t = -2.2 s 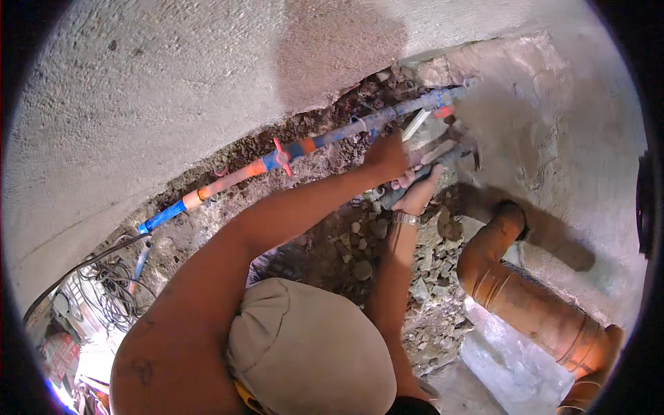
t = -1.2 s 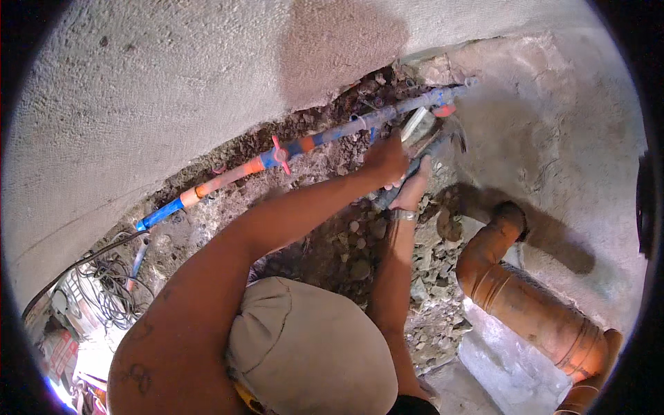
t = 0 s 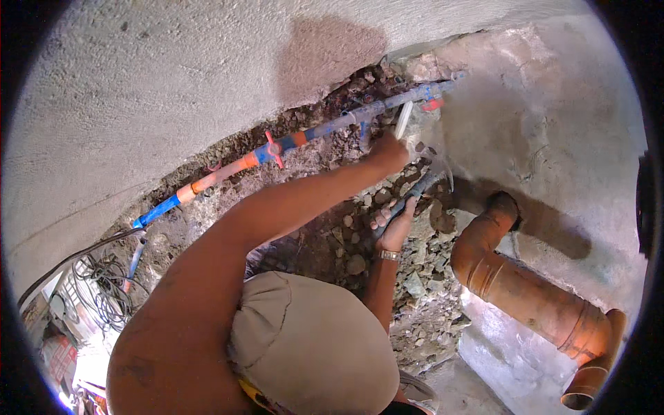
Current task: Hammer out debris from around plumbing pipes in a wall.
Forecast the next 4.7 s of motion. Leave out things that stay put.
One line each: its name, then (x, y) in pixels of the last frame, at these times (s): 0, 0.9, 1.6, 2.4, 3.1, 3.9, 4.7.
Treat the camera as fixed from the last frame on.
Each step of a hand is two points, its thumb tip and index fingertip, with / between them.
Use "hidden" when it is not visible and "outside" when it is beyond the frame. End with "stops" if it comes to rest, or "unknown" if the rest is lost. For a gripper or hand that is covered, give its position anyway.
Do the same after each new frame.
claw hammer with dark handle: (413, 194) (414, 198) (418, 193) (420, 100) (431, 104) (421, 200) (421, 158)
short white pipe piece: (399, 133) (389, 79) (382, 78) (386, 78) (390, 78) (416, 111) (410, 126)
left hand: (404, 148)/(393, 142) (383, 91)/(390, 78) (373, 88)/(368, 85) (376, 88)/(377, 80) (376, 86)/(374, 82) (403, 123)/(402, 105) (392, 153)/(401, 120)
right hand: (416, 200)/(394, 207) (410, 199)/(393, 208) (413, 195)/(397, 201) (422, 100)/(415, 120) (426, 100)/(410, 124) (415, 206)/(396, 211) (432, 159)/(414, 160)

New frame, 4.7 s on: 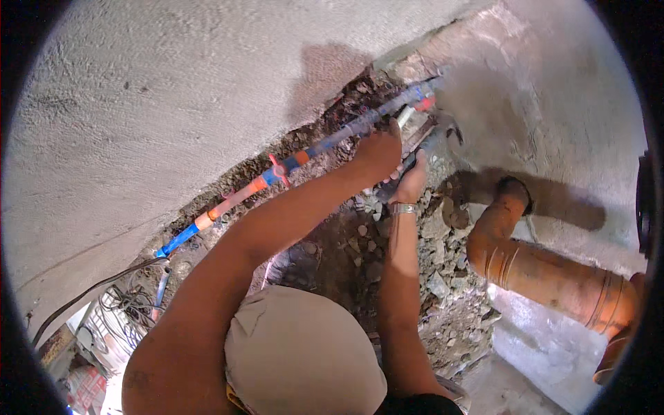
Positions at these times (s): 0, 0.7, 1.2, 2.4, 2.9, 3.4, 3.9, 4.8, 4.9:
claw hammer with dark handle: (417, 154) (418, 160) (409, 152) (415, 199) (418, 201) (426, 191) stops
short white pipe piece: (399, 124) (394, 123) (394, 119) (394, 123) (409, 147) (412, 156) (405, 133) (393, 130) (412, 130)
left hand: (387, 154)/(390, 119) (390, 148)/(388, 116) (388, 144)/(384, 117) (386, 155)/(386, 121) (407, 173)/(401, 146) (353, 246)/(361, 227) (338, 267)/(345, 262) (333, 265)/(339, 262) (331, 264)/(337, 262)
right hand: (427, 152)/(409, 157) (424, 154)/(407, 160) (418, 146)/(402, 154) (420, 198)/(403, 205) (420, 200)/(405, 208) (406, 159)/(402, 164) (400, 131)/(400, 137) (394, 123)/(386, 129) (407, 123)/(398, 128)

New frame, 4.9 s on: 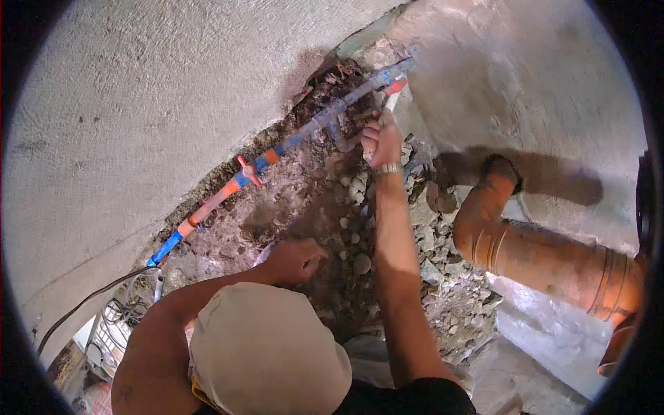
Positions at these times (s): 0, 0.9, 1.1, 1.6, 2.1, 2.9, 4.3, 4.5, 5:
claw hammer with dark handle: (407, 170) (407, 170) (407, 170) (407, 170) (407, 170) (407, 170) (381, 148) (378, 137) (385, 143)
short white pipe piece: (385, 116) (374, 174) (350, 195) (386, 77) (385, 66) (324, 197) (375, 120) stops
left hand: (316, 260)/(322, 257) (353, 211)/(353, 190) (339, 245)/(337, 225) (325, 269)/(334, 263) (322, 267)/(329, 263) (316, 238)/(317, 213) (376, 142)/(372, 140) (374, 132)/(364, 122) (371, 134)/(363, 122)
right hand: (379, 110)/(370, 116) (368, 183)/(367, 178) (343, 205)/(345, 205) (381, 82)/(384, 67) (383, 82)/(384, 80) (322, 215)/(320, 212) (392, 140)/(375, 146) (386, 132)/(365, 138) (396, 137)/(377, 137)

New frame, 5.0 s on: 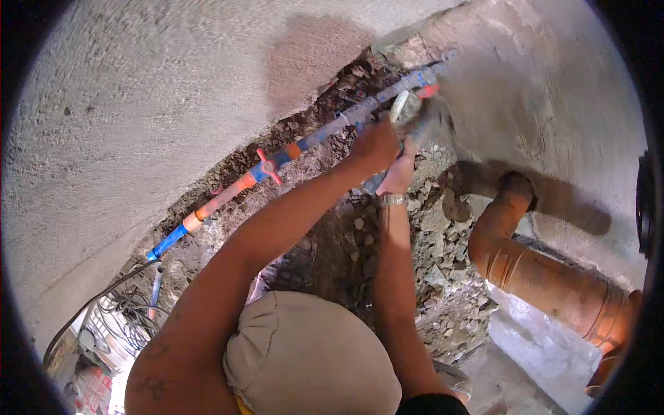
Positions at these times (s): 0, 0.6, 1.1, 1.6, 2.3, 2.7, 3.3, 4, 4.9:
claw hammer with dark handle: (408, 143) (408, 143) (411, 144) (413, 162) (398, 185) (398, 190) (401, 160) (388, 142) (419, 179)
short white pipe piece: (393, 118) (384, 113) (392, 116) (394, 140) (386, 128) (382, 122) (369, 121) (367, 118) (376, 119)
left hand: (392, 131)/(384, 117) (385, 134)/(380, 127) (398, 136)/(393, 128) (402, 153)/(391, 140) (414, 64)/(393, 50) (366, 143)/(367, 125) (366, 132)/(363, 121) (366, 128)/(360, 117) (374, 130)/(368, 117)
right hand: (418, 138)/(398, 135) (415, 138)/(391, 143) (415, 137)/(397, 149) (422, 159)/(405, 169) (390, 176)/(382, 182) (393, 181)/(374, 195) (394, 160)/(373, 168) (390, 142)/(372, 154) (410, 177)/(394, 187)

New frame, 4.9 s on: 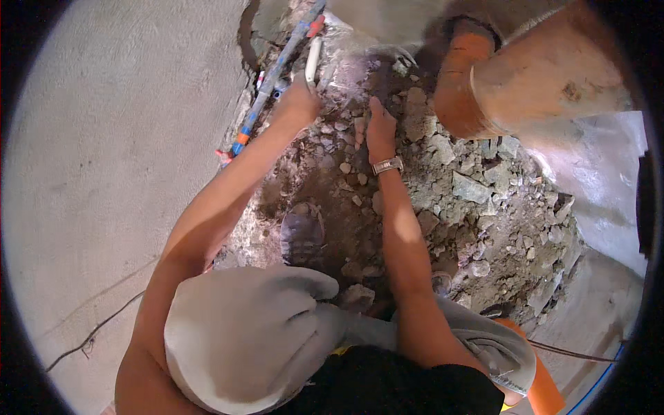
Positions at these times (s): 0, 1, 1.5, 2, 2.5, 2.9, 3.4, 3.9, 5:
claw hammer with dark handle: (378, 100) (333, 94) (351, 90) (352, 95) (375, 106) (370, 104) (367, 84) (358, 70) (370, 83)
short white pipe piece: (309, 79) (304, 101) (313, 101) (319, 98) (318, 96) (312, 73) (319, 73) (323, 72) (332, 73)
left hand: (311, 88)/(304, 82) (310, 117)/(308, 109) (316, 107)/(316, 107) (324, 105)/(327, 110) (317, 105)/(317, 108) (317, 82)/(312, 87) (320, 73)/(319, 84) (315, 84)/(311, 86) (324, 77)/(320, 86)
right hand: (371, 104)/(364, 121) (331, 98)/(328, 120) (351, 93)/(340, 115) (354, 94)/(344, 116) (380, 103)/(363, 122) (371, 103)/(354, 120) (366, 80)/(351, 99) (347, 68)/(339, 87) (357, 77)/(349, 92)

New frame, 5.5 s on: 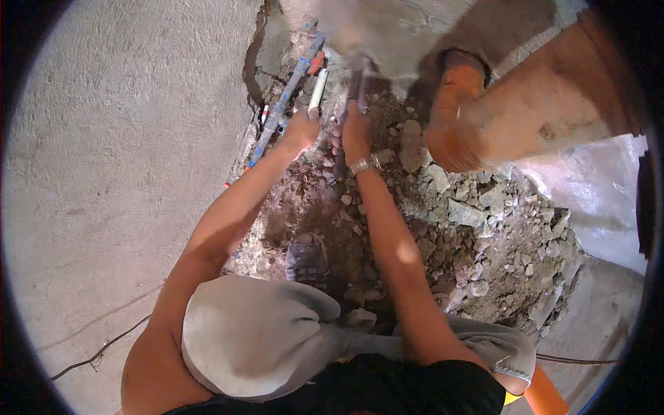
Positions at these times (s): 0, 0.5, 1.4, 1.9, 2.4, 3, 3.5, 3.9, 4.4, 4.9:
claw hammer with dark handle: (353, 102) (368, 112) (371, 120) (342, 119) (345, 115) (351, 117) (359, 117) (349, 120) stops
left hand: (315, 109)/(312, 116) (323, 107)/(315, 113) (325, 115)/(324, 125) (316, 116)/(315, 119) (327, 115)/(327, 130) (321, 112)/(323, 128) (322, 117)/(320, 130) (323, 118)/(326, 131) (315, 116)/(312, 125) (328, 116)/(324, 126)
right hand: (351, 102)/(341, 121) (368, 113)/(355, 130) (372, 121)/(357, 142) (341, 124)/(332, 142) (356, 117)/(350, 136) (349, 120)/(346, 138) (355, 116)/(348, 135) (350, 120)/(337, 139) (347, 119)/(335, 140) (352, 122)/(346, 138)

